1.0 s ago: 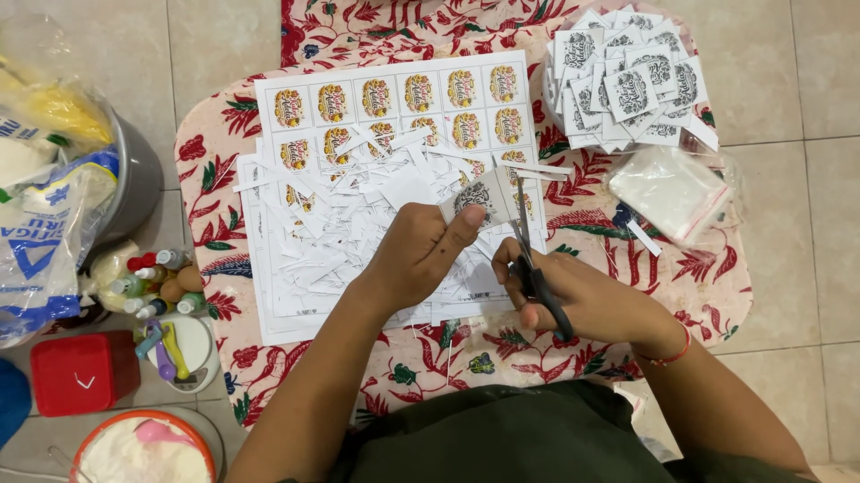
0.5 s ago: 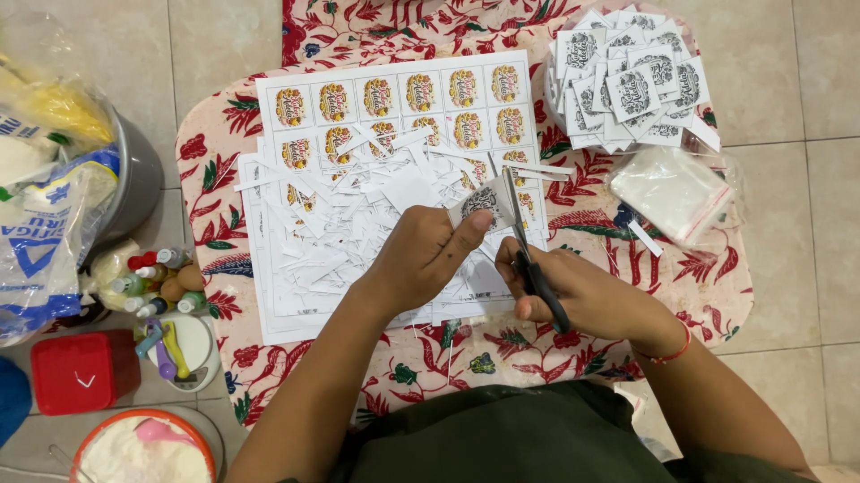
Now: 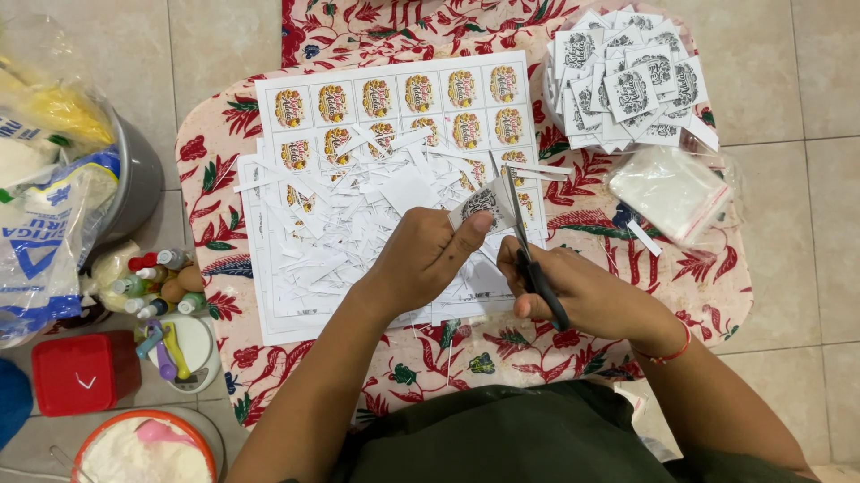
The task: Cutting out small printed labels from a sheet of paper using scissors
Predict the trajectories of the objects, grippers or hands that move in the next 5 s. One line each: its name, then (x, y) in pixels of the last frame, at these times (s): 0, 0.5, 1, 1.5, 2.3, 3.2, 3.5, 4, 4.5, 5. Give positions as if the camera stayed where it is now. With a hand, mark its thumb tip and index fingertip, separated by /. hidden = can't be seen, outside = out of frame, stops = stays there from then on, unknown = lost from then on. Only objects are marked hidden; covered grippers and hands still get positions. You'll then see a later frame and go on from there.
black-handled scissors: (525, 250) (525, 247) (590, 199) (612, 195) (543, 215) (516, 247) (516, 247) (519, 246) (519, 239) (489, 234)
small black-and-white printed label: (482, 205) (482, 207) (493, 215) (499, 214) (485, 214) (477, 214) (477, 214) (477, 213) (474, 207) (495, 245)
left hand: (482, 211)/(449, 265) (479, 212)/(451, 268) (495, 219)/(464, 272) (503, 234)/(455, 274) (481, 219)/(438, 265) (473, 218)/(429, 263) (475, 217)/(432, 262) (474, 216)/(432, 262) (475, 216)/(431, 263) (496, 219)/(454, 269)
right hand: (510, 302)/(488, 259) (502, 303)/(507, 288) (524, 244)/(517, 212) (515, 218)/(519, 217) (509, 263)/(497, 221) (505, 310)/(480, 254) (506, 308)/(481, 252) (504, 308)/(500, 285) (494, 298)/(512, 282) (505, 266)/(505, 223)

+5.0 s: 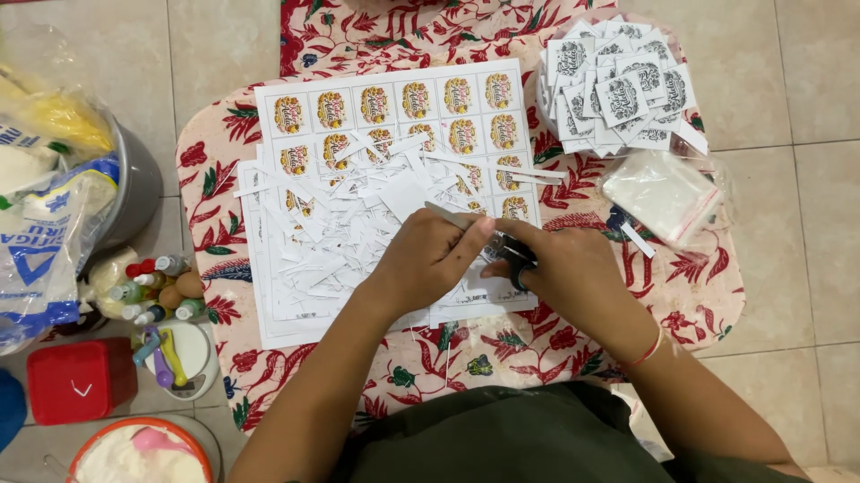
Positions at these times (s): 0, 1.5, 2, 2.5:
black-handled scissors: (486, 236) (434, 241) stops
small black-and-white printed label: (492, 246) (502, 238) (636, 79) (596, 91)
left hand: (493, 220)/(452, 270) (423, 234)/(392, 278) unknown
right hand: (502, 267)/(502, 225) (503, 253)/(510, 232) (613, 84)/(659, 46) (625, 85)/(674, 49)

